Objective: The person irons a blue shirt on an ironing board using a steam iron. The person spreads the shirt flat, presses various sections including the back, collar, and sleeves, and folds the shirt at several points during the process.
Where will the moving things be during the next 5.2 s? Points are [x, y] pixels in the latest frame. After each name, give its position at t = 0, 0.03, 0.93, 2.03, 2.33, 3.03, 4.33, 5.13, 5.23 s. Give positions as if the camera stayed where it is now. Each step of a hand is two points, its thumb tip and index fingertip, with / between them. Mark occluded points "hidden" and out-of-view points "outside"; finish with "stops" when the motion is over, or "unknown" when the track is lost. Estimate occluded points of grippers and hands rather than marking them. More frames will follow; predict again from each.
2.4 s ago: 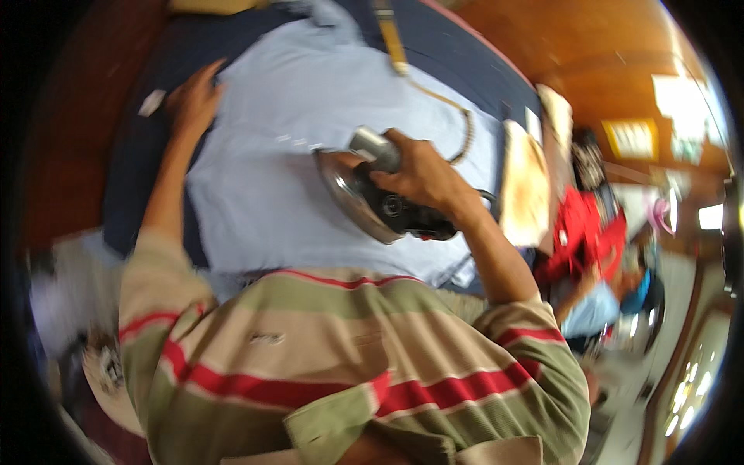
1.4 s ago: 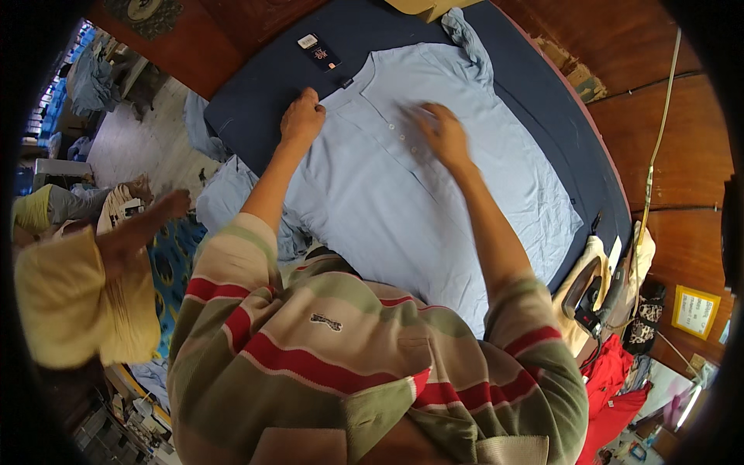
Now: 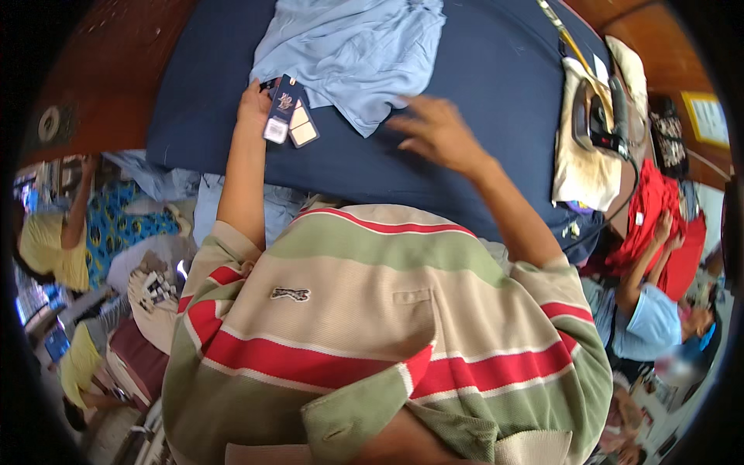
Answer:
light blue shirt with hang tags: [349, 52] [353, 52] [359, 52] [394, 6] [361, 41] [356, 17] [370, 62] stops
steam iron: [599, 120] [599, 120] [599, 120] [599, 120] [599, 120] [599, 120] [606, 124] [483, 144] [476, 143]
left hand: [256, 70]/[268, 71] [252, 74]/[264, 73] [365, 105]/[362, 105] outside [257, 71]/[272, 80] [324, 65]/[332, 61] [308, 102]/[304, 99] [320, 98]/[308, 96] [320, 98]/[309, 96]
right hand: [420, 114]/[410, 101] [441, 102]/[434, 84] [443, 108]/[420, 134] outside [418, 72]/[410, 70] [452, 78]/[449, 70] [614, 106]/[621, 107] [469, 113]/[484, 101] [459, 115]/[476, 104]

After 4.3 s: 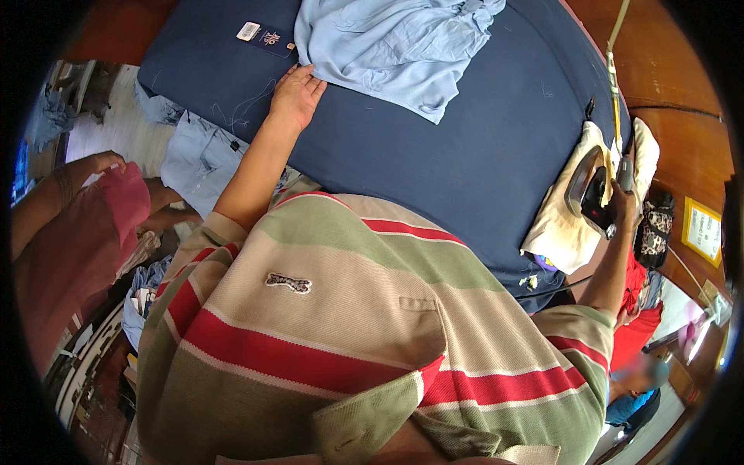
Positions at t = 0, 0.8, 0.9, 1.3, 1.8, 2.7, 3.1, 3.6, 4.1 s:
light blue shirt with hang tags: [393, 46] [396, 46] [395, 48] [394, 48] [393, 57] [394, 56] [393, 56] [396, 51] [405, 3]
steam iron: [599, 192] [471, 170] [465, 166] [458, 159] [474, 178] [456, 156] [446, 152] [459, 159] [593, 197]
left hand: [314, 65]/[311, 61] [328, 65]/[317, 59] [328, 66]/[317, 59] [319, 64]/[309, 59] [320, 64]/[308, 62] [318, 64]/[307, 63] [318, 65]/[306, 62] [318, 65]/[307, 62] [333, 45]/[328, 37]
right hand: [615, 181]/[621, 183] [473, 137]/[493, 130] [462, 135]/[483, 129] [448, 125]/[470, 123] [469, 145]/[486, 143] [451, 128]/[470, 127] [438, 125]/[458, 122] [458, 118]/[480, 110] [614, 169]/[623, 173]

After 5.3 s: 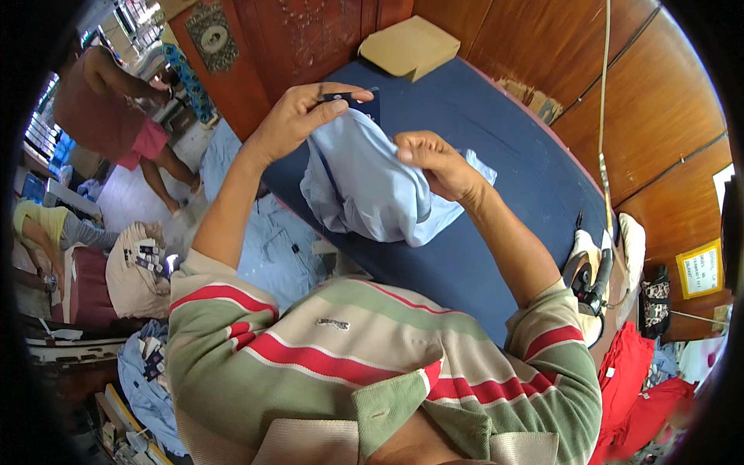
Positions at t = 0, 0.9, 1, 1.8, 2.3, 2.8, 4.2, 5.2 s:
light blue shirt with hang tags: [372, 186] [356, 171] [359, 133] [397, 204] [384, 217] [384, 212] [380, 217] [346, 209]
steam iron: [587, 282] [587, 282] [587, 282] [587, 282] [583, 292] [508, 212] [472, 151] [594, 278]
left hand: [343, 105]/[357, 98] [300, 109]/[305, 119] [258, 50]/[262, 59] [417, 122]/[419, 122] [426, 156]/[422, 154] [428, 157]/[425, 154] [412, 144]/[413, 142] [301, 180]/[291, 164]
right hand: [395, 155]/[406, 159] [383, 119]/[372, 129] [406, 71]/[392, 81] [472, 211]/[472, 217] [599, 265]/[607, 267] [513, 218]/[515, 197] [442, 143]/[453, 142] [605, 255]/[618, 238]

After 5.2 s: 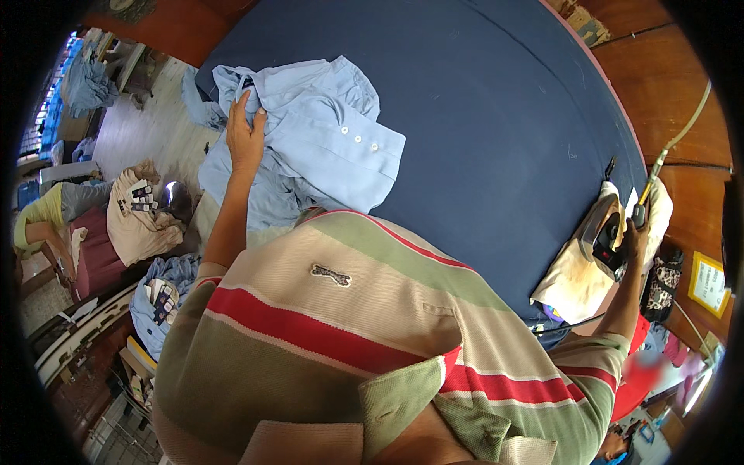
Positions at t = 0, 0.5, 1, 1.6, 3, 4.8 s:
light blue shirt with hang tags: [320, 134] [304, 123] [424, 13] [419, 72] [382, 82] outside
left hand: [260, 111]/[246, 93] [224, 58]/[216, 50] unknown
right hand: [627, 214]/[644, 202] [397, 116]/[406, 108] unknown

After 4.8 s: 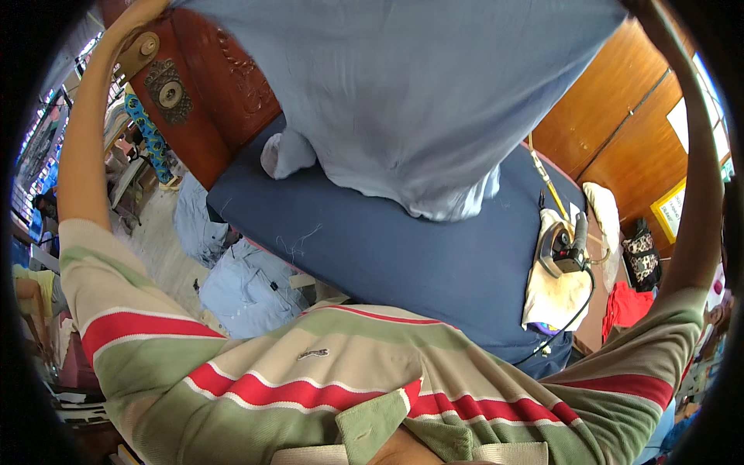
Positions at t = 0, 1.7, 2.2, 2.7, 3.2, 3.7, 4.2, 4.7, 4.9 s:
light blue shirt with hang tags: [401, 93] [175, 89] [375, 203] [393, 224] [388, 203] [380, 216] [397, 226] [401, 233] [395, 227]
left hand: [179, 1]/outside [83, 184]/[72, 173] [411, 307]/[410, 303] [443, 294]/[460, 284] [270, 200]/[267, 194] [271, 225]/[259, 215] [273, 213]/[263, 219] [261, 236]/[249, 230] [285, 202]/[274, 187]

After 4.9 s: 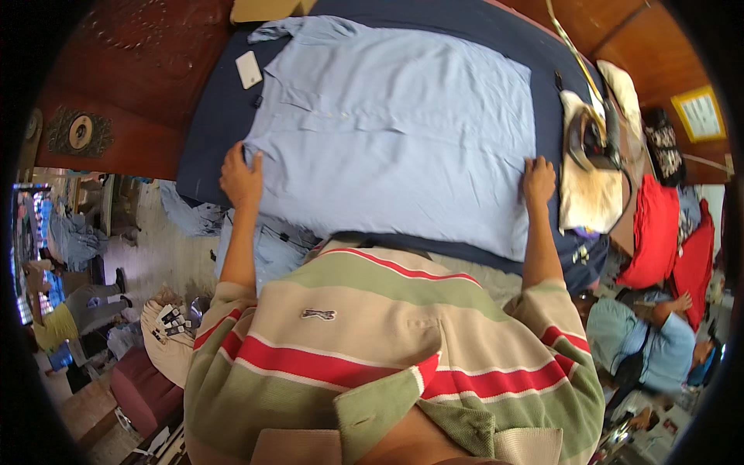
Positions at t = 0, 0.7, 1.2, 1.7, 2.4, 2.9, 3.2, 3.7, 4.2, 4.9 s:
light blue shirt with hang tags: [395, 137] [396, 132] [409, 137] [408, 125] [393, 126] [401, 126] [406, 127] [404, 124] [401, 121] [394, 117]
left hand: [258, 154]/[239, 143] [320, 33]/[318, 22] [376, 40]/[372, 37] [374, 23]/[369, 19] [280, 54]/[271, 56] [375, 38]/[374, 30] [380, 31]/[377, 26] [382, 43]/[384, 29] [375, 33]/[371, 29] [371, 30]/[372, 23]
right hand: [527, 159]/[536, 164] [526, 78]/[529, 74] [528, 70]/[531, 73] [516, 54]/[524, 51] [491, 81]/[500, 64] [487, 79]/[497, 63] [486, 79]/[496, 64] [477, 70]/[486, 56] [403, 91]/[400, 70] [441, 39]/[444, 31]

